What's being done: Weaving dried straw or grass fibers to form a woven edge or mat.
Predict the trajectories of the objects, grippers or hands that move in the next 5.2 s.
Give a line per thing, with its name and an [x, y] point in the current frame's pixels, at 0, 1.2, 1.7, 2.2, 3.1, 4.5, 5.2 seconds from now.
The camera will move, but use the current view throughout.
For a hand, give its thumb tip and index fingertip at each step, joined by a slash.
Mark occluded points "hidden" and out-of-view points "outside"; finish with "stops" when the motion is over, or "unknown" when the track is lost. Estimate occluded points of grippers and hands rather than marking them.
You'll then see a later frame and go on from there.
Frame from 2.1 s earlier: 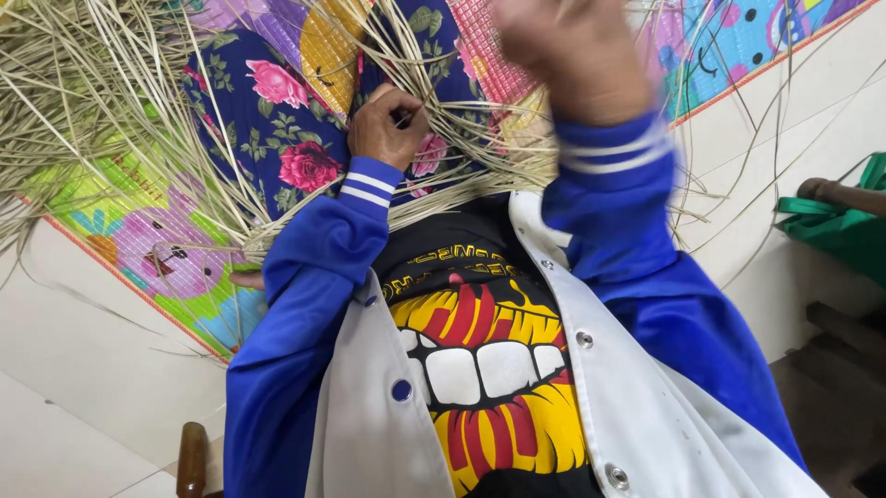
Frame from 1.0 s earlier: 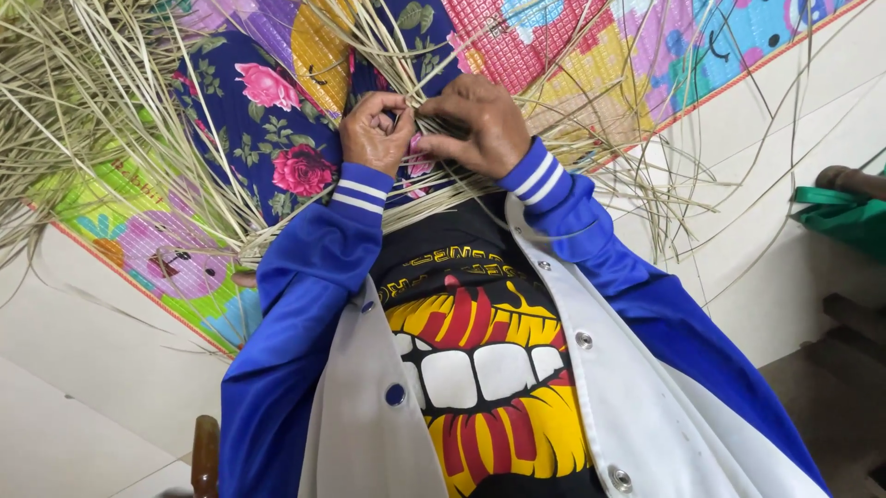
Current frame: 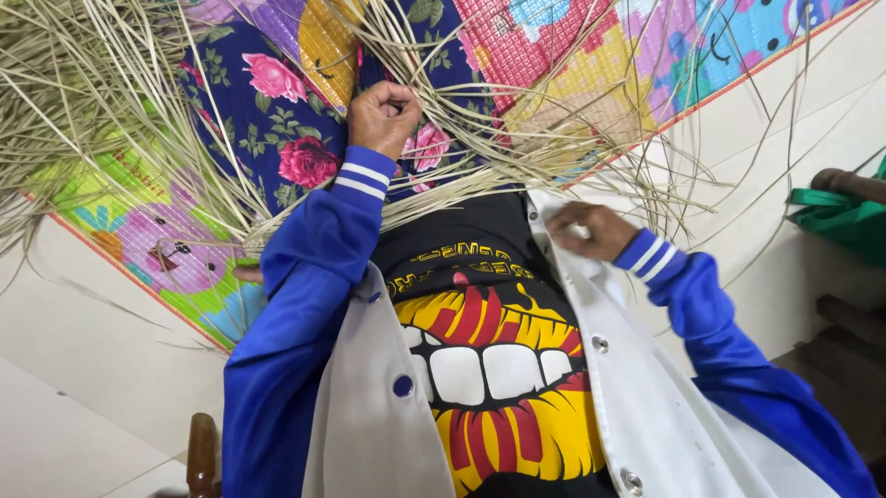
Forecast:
left hand: [417, 108]/[413, 102] [419, 111]/[418, 103] [421, 112]/[419, 107] [420, 118]/[415, 95] [418, 113]/[410, 104] [397, 118]/[388, 111] [422, 108]/[420, 105]
right hand: [556, 244]/[549, 233] [436, 110]/[444, 99] [451, 109]/[447, 108] [388, 117]/[383, 97] [436, 100]/[432, 88] [431, 121]/[434, 110] [426, 130]/[422, 117]

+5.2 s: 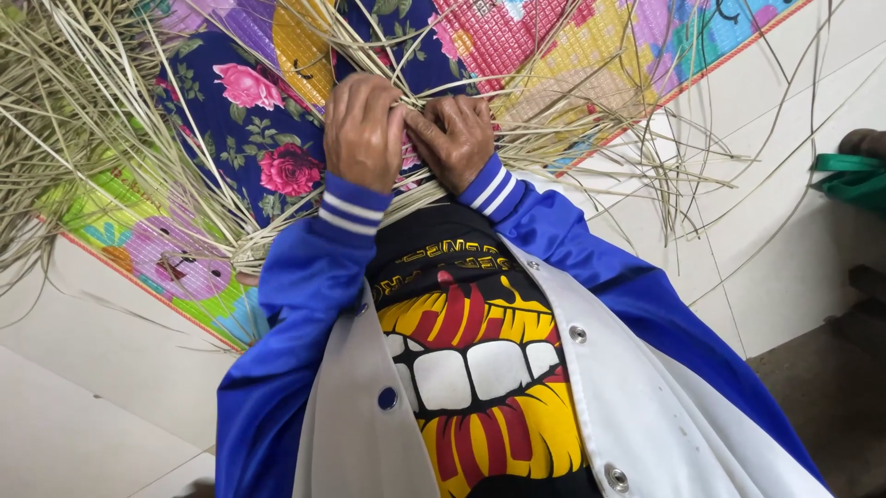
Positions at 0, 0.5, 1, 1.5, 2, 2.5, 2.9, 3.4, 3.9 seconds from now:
left hand: [402, 102]/[400, 98] [393, 116]/[387, 116] [395, 112]/[391, 110] [400, 109]/[396, 112] stops
right hand: [408, 124]/[402, 110] [409, 128]/[401, 114] [427, 113]/[422, 103] [414, 91]/[418, 85] [415, 102]/[419, 94] [431, 113]/[426, 111] [408, 117]/[430, 119] [423, 92]/[426, 87] [427, 92]/[427, 88]

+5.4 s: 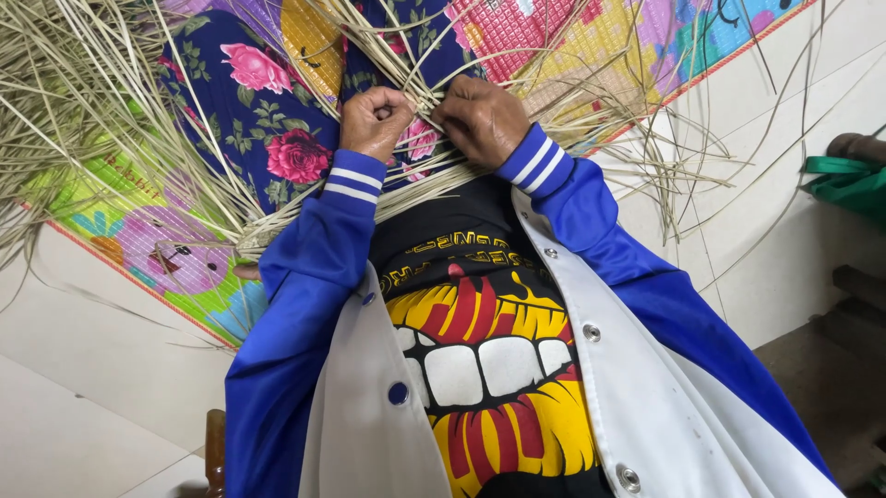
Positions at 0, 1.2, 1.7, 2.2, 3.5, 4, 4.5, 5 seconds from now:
left hand: [411, 109]/[411, 108] [406, 112]/[410, 107] [409, 118]/[412, 111] [412, 108]/[409, 106] [410, 115]/[403, 113] [397, 113]/[393, 106] [403, 113]/[398, 109] [407, 115]/[399, 113]
right hand: [445, 119]/[441, 117] [439, 108]/[444, 110] [438, 129]/[439, 129] [445, 122]/[437, 128] [405, 82]/[412, 82] [447, 108]/[444, 103] [426, 102]/[432, 99] [422, 115]/[433, 117]

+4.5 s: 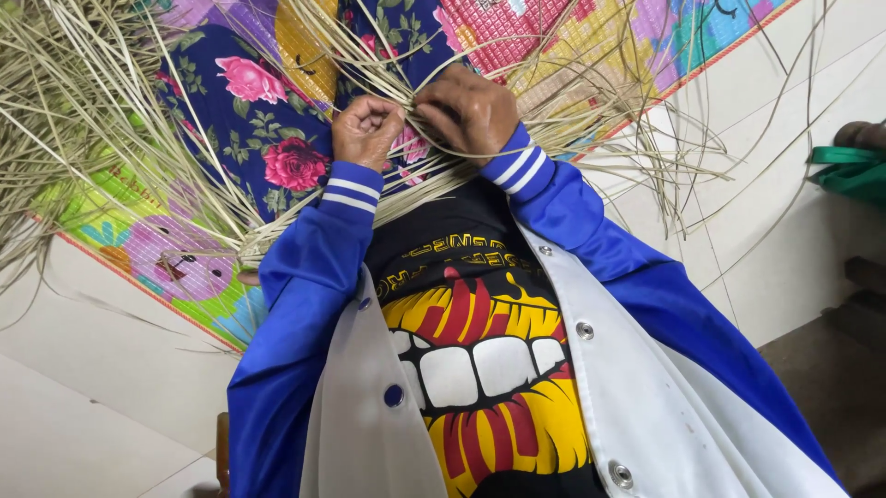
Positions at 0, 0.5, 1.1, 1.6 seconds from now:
right hand: [421, 105]/[427, 102] [418, 118]/[429, 120] [423, 120]/[430, 122] [563, 196]/[575, 183]

